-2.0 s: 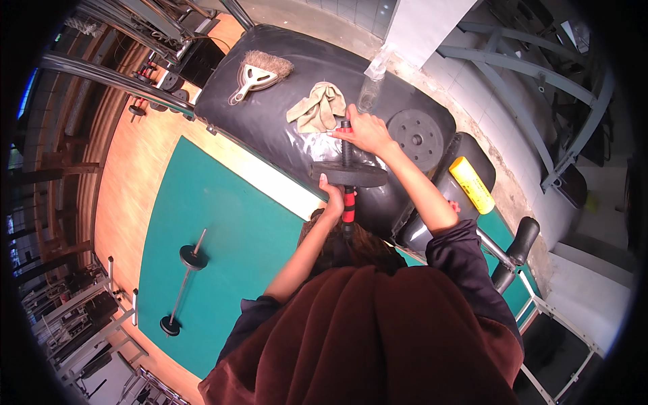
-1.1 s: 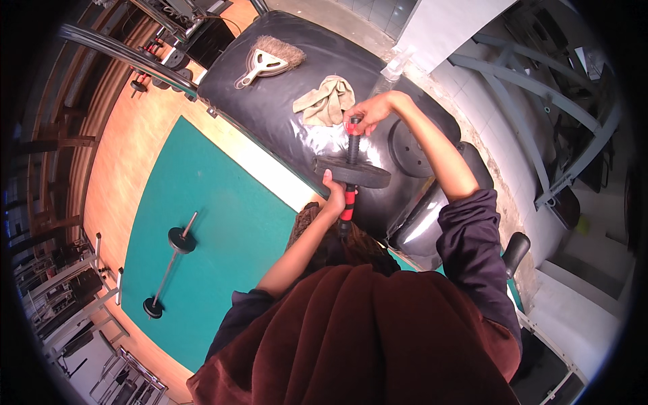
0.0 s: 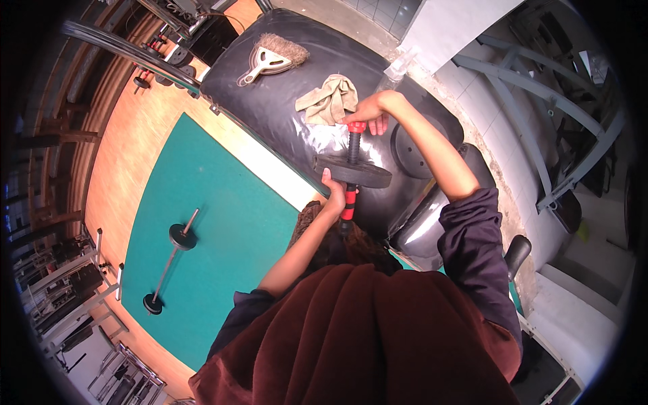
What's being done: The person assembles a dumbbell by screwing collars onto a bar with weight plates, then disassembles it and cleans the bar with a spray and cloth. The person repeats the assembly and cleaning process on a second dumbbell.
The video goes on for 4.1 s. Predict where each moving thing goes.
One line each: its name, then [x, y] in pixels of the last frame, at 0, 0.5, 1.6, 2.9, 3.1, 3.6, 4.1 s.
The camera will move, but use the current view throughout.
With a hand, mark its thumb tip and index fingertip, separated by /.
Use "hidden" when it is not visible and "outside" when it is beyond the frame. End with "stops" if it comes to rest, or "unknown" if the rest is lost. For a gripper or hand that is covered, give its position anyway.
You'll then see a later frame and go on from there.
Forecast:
red star-shaped collar: [356, 127] [357, 126] [354, 123] [351, 121] [351, 119] [348, 119] [348, 101]
left hand: [320, 165]/[352, 173] [319, 164]/[350, 174] [320, 167]/[356, 184] [316, 167]/[351, 183] [314, 166]/[352, 178] [309, 168]/[339, 162] [300, 169]/[334, 158]
right hand: [345, 127]/[359, 129] [340, 125]/[350, 130] [336, 123]/[347, 127] [335, 126]/[330, 118] [328, 118]/[324, 110] [339, 129]/[342, 125] [327, 107]/[336, 99]

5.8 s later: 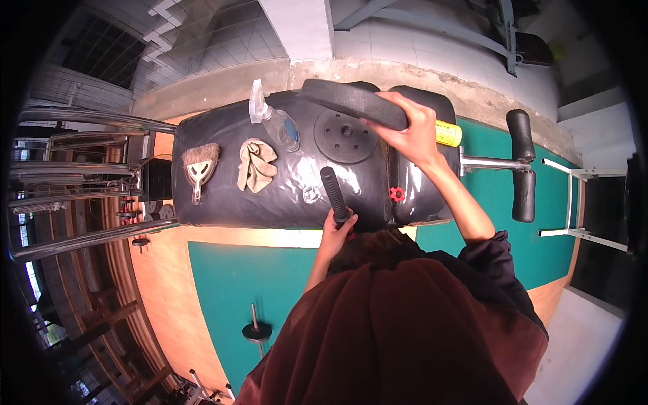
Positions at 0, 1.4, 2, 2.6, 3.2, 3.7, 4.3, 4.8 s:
black dumbbell bar with red grip: [339, 211] [246, 201] [173, 228] [183, 196] [182, 198] [161, 172] [132, 176] [131, 205]
black round weight plate: [354, 103] [349, 125] stops
hand brush with cream handle: [199, 167] [199, 167] [200, 165] [167, 163] [162, 148] [129, 174] [141, 176] [187, 166]
left hand: [357, 216]/[350, 211] [257, 208]/[238, 179] [180, 236]/[185, 236] [190, 207]/[190, 204] [189, 212]/[188, 209] [143, 200]/[172, 173] [129, 179]/[143, 172] [129, 207]/[141, 203]
right hand: [373, 123]/[379, 99] [273, 222]/[269, 203] [211, 171]/[204, 163] [178, 156]/[181, 150] [166, 135]/[170, 129] [161, 173]/[149, 170] [159, 162]/[161, 155] [200, 155]/[196, 148]

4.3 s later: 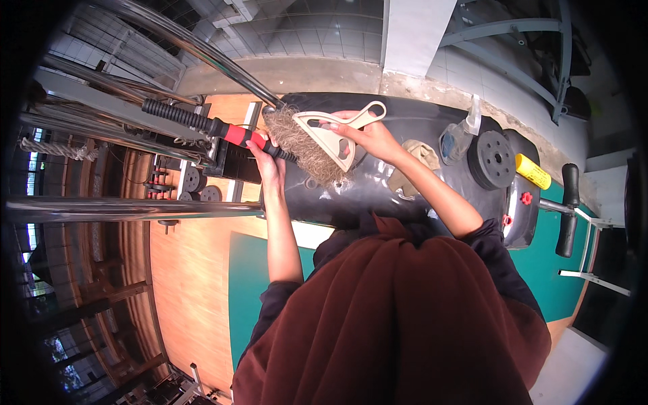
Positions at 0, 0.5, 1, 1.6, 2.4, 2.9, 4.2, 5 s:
black dumbbell bar with red grip: [246, 138] [231, 177] [283, 161] [396, 142] [422, 155] [426, 142] [390, 122] [365, 137]
hand brush with cream handle: [322, 140] [333, 149] [347, 151] [372, 154] stops
clear spray bottle: [459, 137] [459, 137] [459, 137] [472, 134] [503, 162] [512, 182] [493, 156] [492, 155]
beige cloth: [415, 166] [415, 166] [415, 166] [415, 166] [415, 166] [415, 166] [415, 166] [414, 152]
left hand: [242, 139]/[264, 137] [227, 180]/[249, 180] [283, 167]/[299, 163] [395, 144]/[404, 147] [418, 152]/[425, 156] [424, 148]/[426, 138] [389, 130]/[392, 119] [357, 142]/[369, 135]
right hand: [337, 130]/[329, 123] [335, 141]/[331, 131] [354, 190]/[348, 164] [458, 119]/[460, 107] [484, 139]/[477, 132] [486, 164]/[483, 160] [468, 141]/[475, 133] [402, 164]/[410, 147]

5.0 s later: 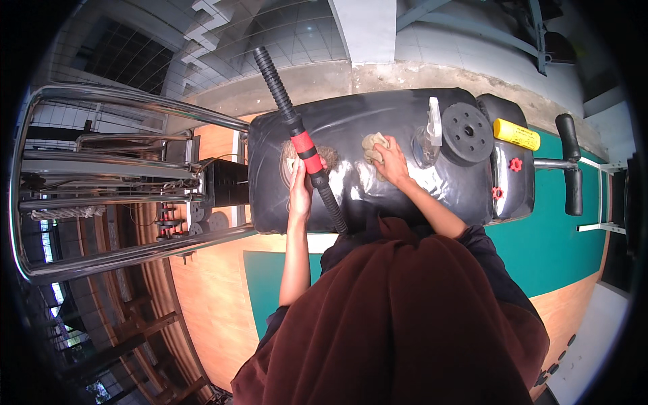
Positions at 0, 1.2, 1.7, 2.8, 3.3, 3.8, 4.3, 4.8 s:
black dumbbell bar with red grip: [308, 153] [396, 175] [389, 194] [382, 164] [389, 167] [331, 161] [342, 166] [342, 173]
beige cloth: [376, 148] [415, 87] [449, 85] [411, 114] [382, 136] [339, 174] [344, 163] [349, 198]
left hand: [300, 160]/[313, 149] [396, 181]/[400, 163] [374, 186]/[404, 196] [372, 166]/[390, 159] [306, 118]/[316, 105] [314, 73]/[314, 87] [327, 67]/[323, 72] [319, 62]/[310, 71]
right hand: [367, 163]/[373, 142] [397, 104]/[433, 61] [462, 81]/[434, 65] [410, 135]/[421, 88] [381, 136]/[383, 108] [329, 184]/[357, 135] [349, 166]/[336, 167] [336, 182]/[320, 174]

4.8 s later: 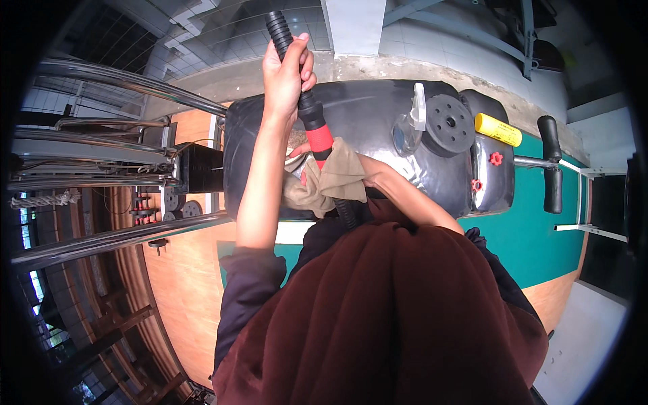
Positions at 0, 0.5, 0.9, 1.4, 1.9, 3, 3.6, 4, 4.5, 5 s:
black dumbbell bar with red grip: [322, 150] [307, 123] [278, 118] [273, 127] [327, 115] [448, 147] [474, 143] stops
red star-shaped collar: [496, 159] [496, 159] [496, 159] [496, 159] [496, 159] [496, 159] [496, 159] [486, 162] stops
beige cloth: [328, 178] [335, 160] [366, 191] [379, 188] [431, 208] [480, 211] [495, 231] [511, 182] [495, 170] [501, 171]
left hand: [307, 37]/[296, 46] [245, 24]/[244, 31] [181, 40]/[188, 56] [164, 69]/[175, 85] [242, 6]/[247, 23] [453, 105]/[444, 103] [489, 145]/[493, 130] [480, 168]/[480, 158] stops
right hand: [315, 162]/[298, 154] [320, 165]/[322, 126] [348, 187]/[335, 165] [362, 189]/[355, 177] [407, 213]/[401, 187] [472, 208]/[477, 202] [493, 233]/[493, 226] [503, 177]/[512, 171] [491, 160]/[500, 158] [493, 165]/[507, 157]

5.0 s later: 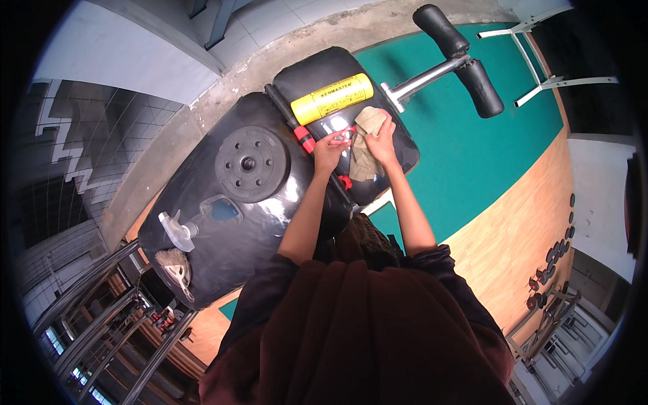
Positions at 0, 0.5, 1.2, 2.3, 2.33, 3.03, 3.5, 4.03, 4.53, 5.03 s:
red star-shaped collar: [346, 136] [348, 138] [366, 109] [347, 19] stops
beige cloth: [368, 140] [369, 146] [372, 146] [353, 158] [351, 155] [358, 153] [358, 153] [358, 153] [358, 153] hidden
left hand: [347, 144]/[341, 134] [343, 137]/[343, 129] [339, 138]/[335, 128] [332, 192]/[321, 169] [331, 193]/[321, 170] [447, 172]/[449, 161] [474, 98]/[470, 83] [490, 72]/[483, 67] [442, 24]/[434, 23] [363, 21]/[355, 19]
right hand: [359, 134]/[373, 111] [367, 141]/[366, 110] [378, 141]/[375, 120] [351, 161]/[360, 134] [348, 162]/[359, 132] [468, 191]/[472, 183] [517, 146]/[513, 138] [509, 77]/[502, 74] [444, 18]/[440, 17] [367, 14]/[364, 12]

